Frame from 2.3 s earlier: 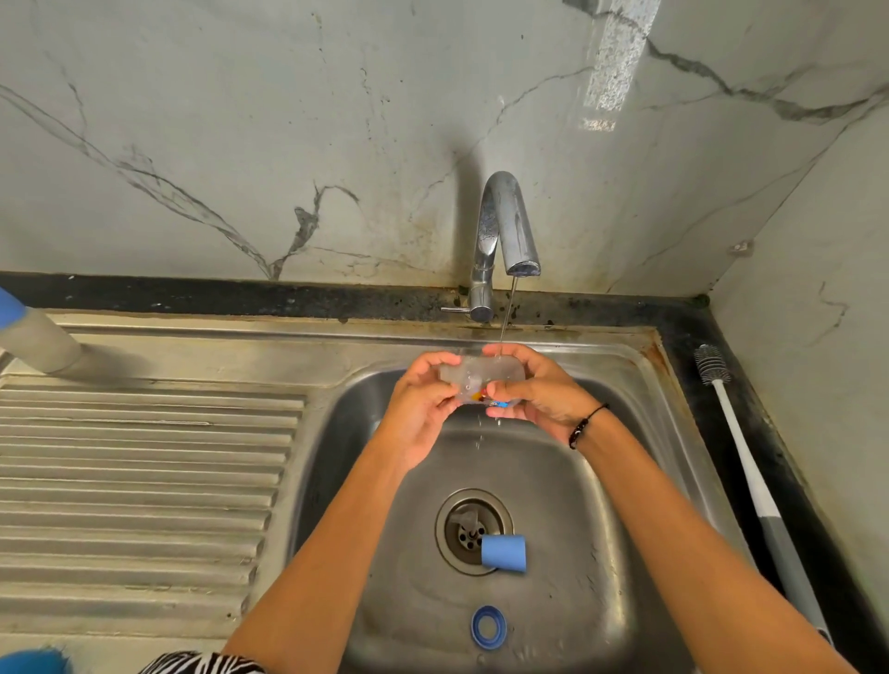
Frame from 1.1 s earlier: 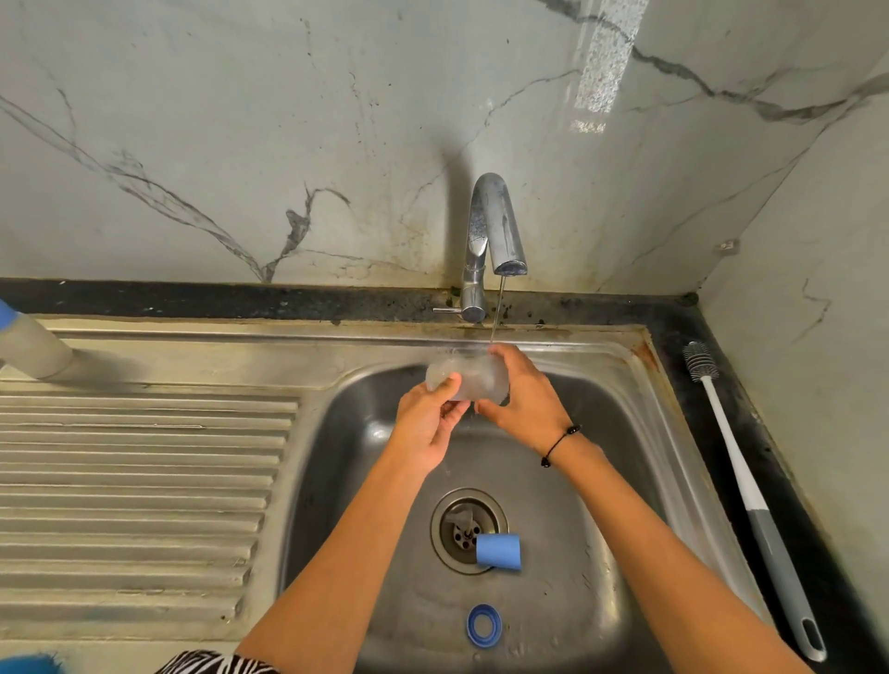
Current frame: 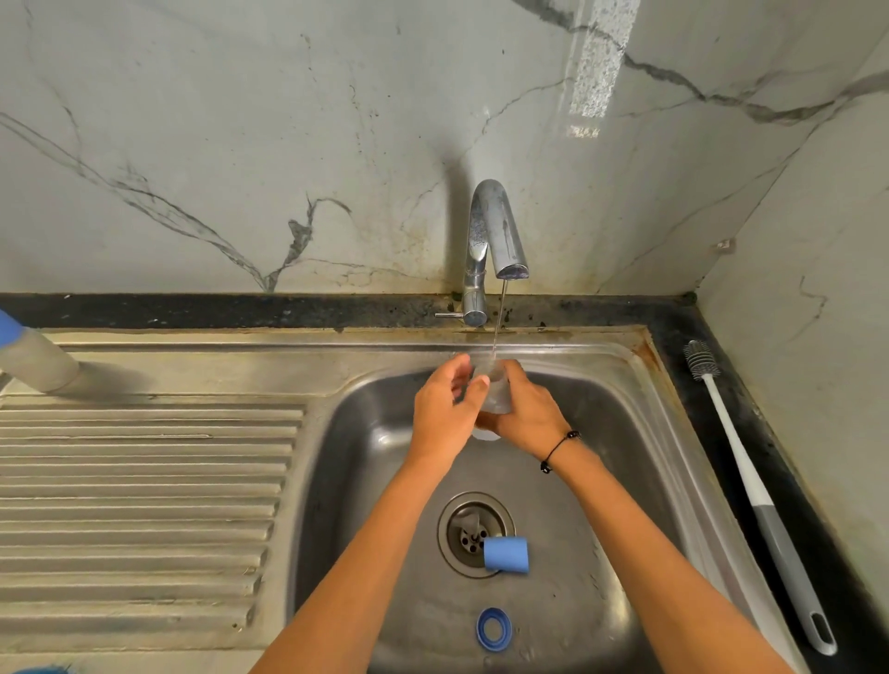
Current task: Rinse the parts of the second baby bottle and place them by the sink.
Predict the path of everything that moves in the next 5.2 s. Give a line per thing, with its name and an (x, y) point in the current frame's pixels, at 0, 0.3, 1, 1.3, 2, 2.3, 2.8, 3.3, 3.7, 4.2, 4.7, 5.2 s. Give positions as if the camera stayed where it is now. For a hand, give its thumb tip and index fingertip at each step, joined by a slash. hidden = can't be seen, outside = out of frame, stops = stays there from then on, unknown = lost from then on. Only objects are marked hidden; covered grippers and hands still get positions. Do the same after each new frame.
clear plastic baby bottle: (490, 400) (484, 420) (482, 376) (477, 382) (475, 365) (475, 387) (469, 360) (457, 371) (491, 361) (480, 372) (489, 373) (487, 375)
left hand: (480, 377)/(468, 352) (458, 398)/(447, 370) (456, 400)/(449, 378) (452, 402)/(448, 378) (449, 409)/(449, 387) (442, 407)/(441, 386) (447, 368)/(454, 363) (480, 383)/(446, 332) (512, 377)/(487, 321) (475, 414)/(459, 379) (462, 426)/(456, 402) (450, 425)/(449, 409)
right hand: (466, 414)/(489, 365) (468, 432)/(477, 383) (461, 391)/(494, 352) (455, 397)/(489, 358) (458, 381)/(493, 336) (461, 388)/(493, 346) (472, 361)/(491, 340) (478, 377)/(457, 385) (485, 367)/(463, 375) (481, 359)/(487, 350) (475, 382)/(494, 344) (471, 382)/(491, 347)

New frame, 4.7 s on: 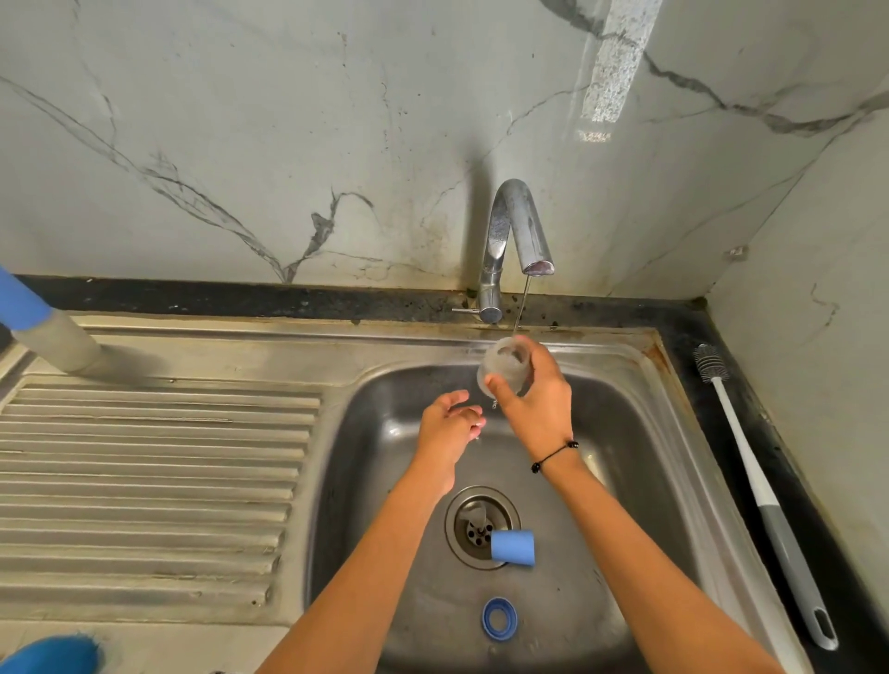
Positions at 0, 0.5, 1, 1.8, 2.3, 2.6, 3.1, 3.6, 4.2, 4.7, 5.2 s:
clear plastic baby bottle: (504, 368) (503, 370) (494, 405) (490, 391) (477, 387) (487, 377) (486, 376) (416, 404) (115, 496) outside outside
left hand: (476, 419)/(469, 397) (464, 418)/(462, 402) (462, 425)/(460, 407) (460, 401)/(466, 412) (460, 381)/(464, 391) (497, 385)/(466, 361) (506, 392)/(471, 349) (424, 425)/(386, 377) outside/(20, 538) outside outside
right hand: (491, 376)/(511, 340) (486, 376)/(507, 343) (487, 396)/(504, 367) (484, 383)/(503, 357) (493, 381)/(492, 371) (515, 390)/(502, 387) (502, 415)/(491, 411) (416, 435)/(420, 405) (73, 571)/(75, 483) outside outside

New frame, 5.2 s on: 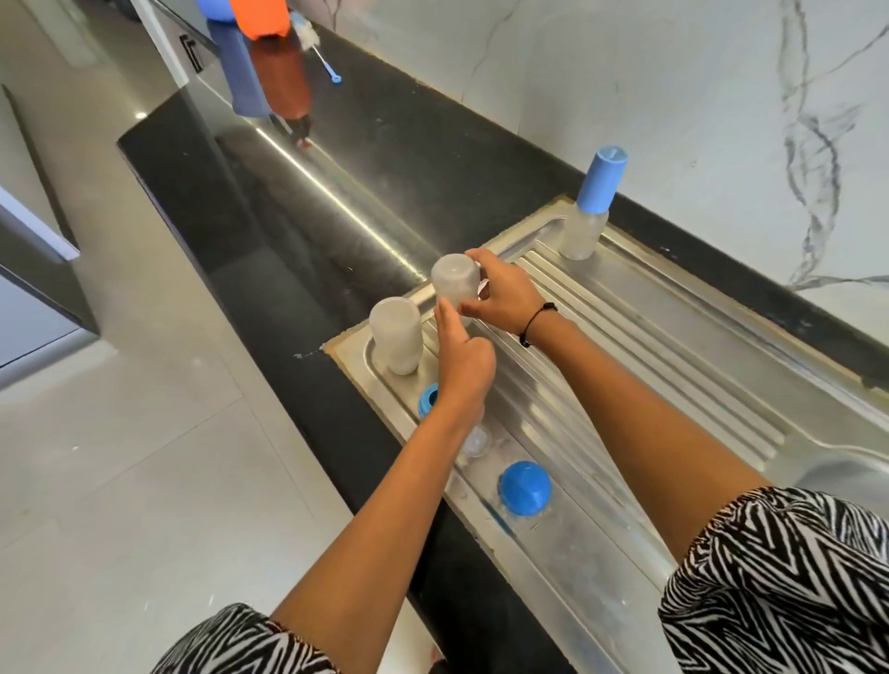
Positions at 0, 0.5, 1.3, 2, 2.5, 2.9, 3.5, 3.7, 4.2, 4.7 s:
left hand: (485, 345)/(450, 277) (503, 377)/(466, 311) outside outside outside outside outside outside outside outside
right hand: (455, 308)/(465, 256) (502, 327)/(508, 271) outside outside outside outside outside outside outside outside

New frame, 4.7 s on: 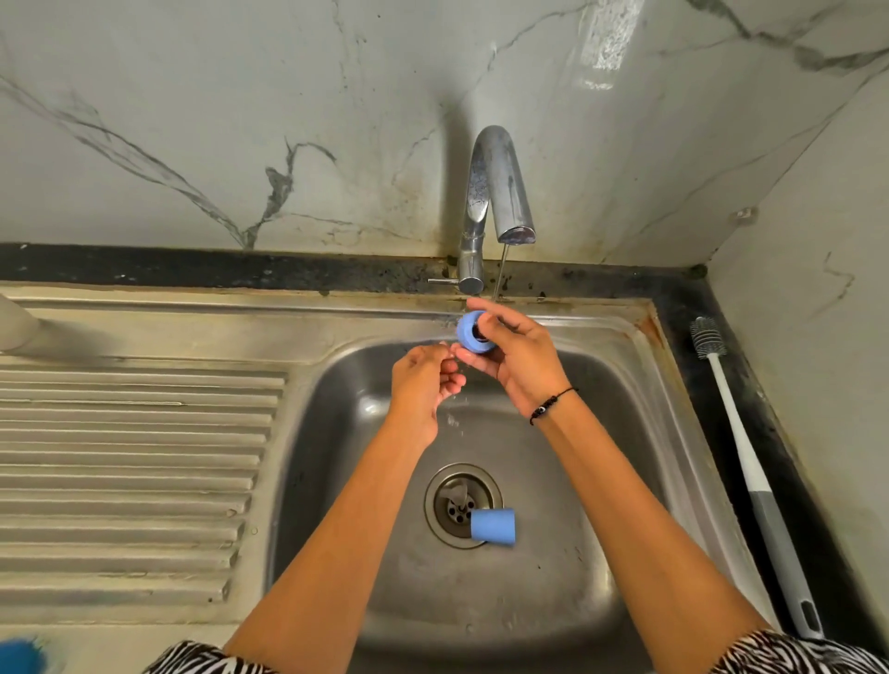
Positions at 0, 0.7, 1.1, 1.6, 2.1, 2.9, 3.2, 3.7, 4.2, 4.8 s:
blue bottle screw ring: (475, 331) (487, 353) (481, 352) (472, 353) (482, 380) (488, 365) (472, 353) (410, 398) (265, 517) outside
left hand: (444, 350)/(455, 352) (475, 357)/(482, 355) (460, 374)/(473, 359) (475, 367)/(468, 330) (453, 362)/(450, 362) (444, 377)/(454, 369) (453, 350)/(478, 361) (422, 397)/(402, 370) (296, 508)/(277, 478) outside
right hand: (476, 324)/(465, 312) (501, 327)/(483, 341) (483, 320)/(476, 347) (479, 362)/(461, 344) (489, 379)/(476, 375) (490, 365)/(477, 355) (471, 345)/(457, 342) (432, 420)/(414, 373) (287, 527)/(283, 474) outside

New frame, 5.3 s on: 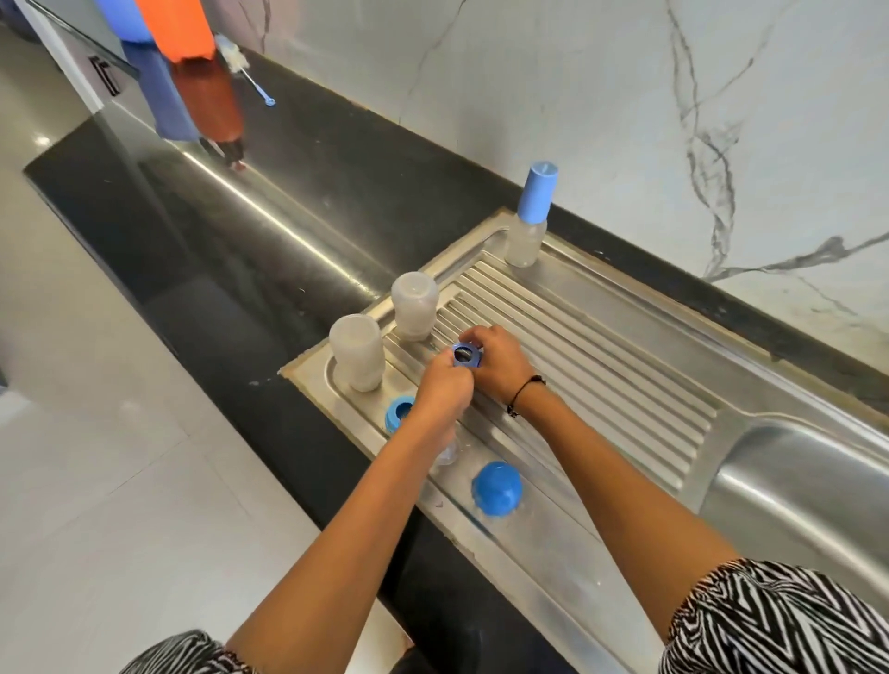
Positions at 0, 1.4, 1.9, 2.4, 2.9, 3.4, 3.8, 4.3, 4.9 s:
clear silicone bottle nipple: (776, 619) (776, 619) (803, 598) (832, 575) outside outside outside outside outside
left hand: (461, 385)/(482, 360) (826, 645)/(870, 650) (788, 595)/(824, 598) (834, 574)/(839, 567) outside outside outside outside outside
right hand: (458, 365)/(462, 343) outside/(848, 641) (801, 620)/(778, 612) (849, 583)/(831, 568) outside outside outside outside outside

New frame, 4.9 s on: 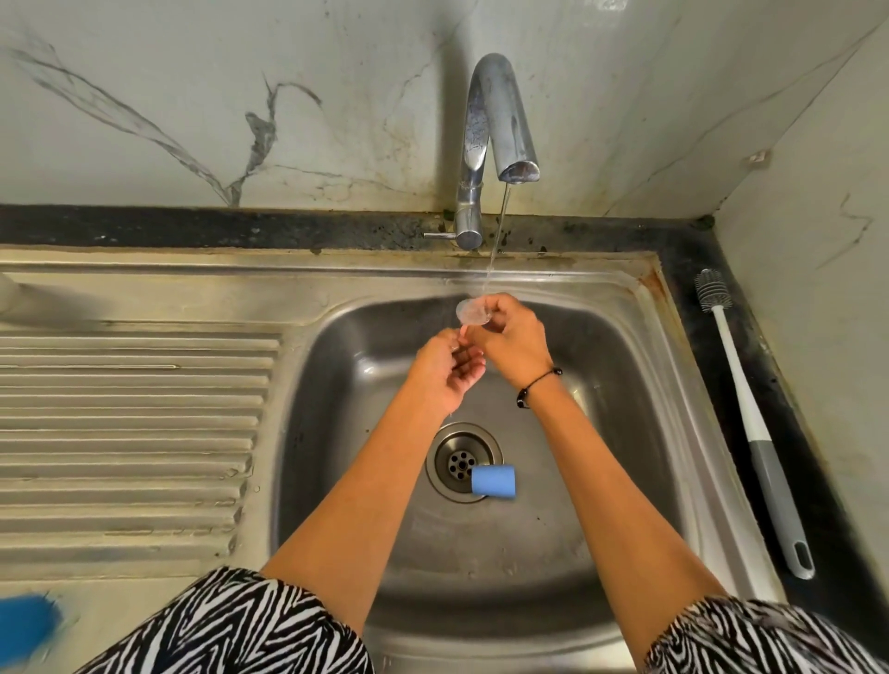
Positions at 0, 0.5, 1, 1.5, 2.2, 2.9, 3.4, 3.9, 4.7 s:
clear silicone bottle nipple: (474, 313) (483, 308) (479, 313) (471, 318) (483, 305) (475, 299) (479, 292) (482, 301) (478, 304)
left hand: (461, 340)/(473, 341) (470, 321)/(478, 323) (450, 326)/(454, 329) (466, 325)/(467, 316) (472, 307)/(487, 302) (470, 295)/(485, 303) (466, 289)/(493, 300) (469, 295)/(495, 301) (486, 308)/(493, 305)
right hand: (465, 326)/(470, 303) (473, 315)/(470, 310) (477, 308)/(451, 330) (456, 334)/(461, 313) (472, 334)/(480, 309) (463, 320)/(466, 299) (470, 313)/(473, 295) (462, 312)/(479, 304) (464, 328)/(469, 286)

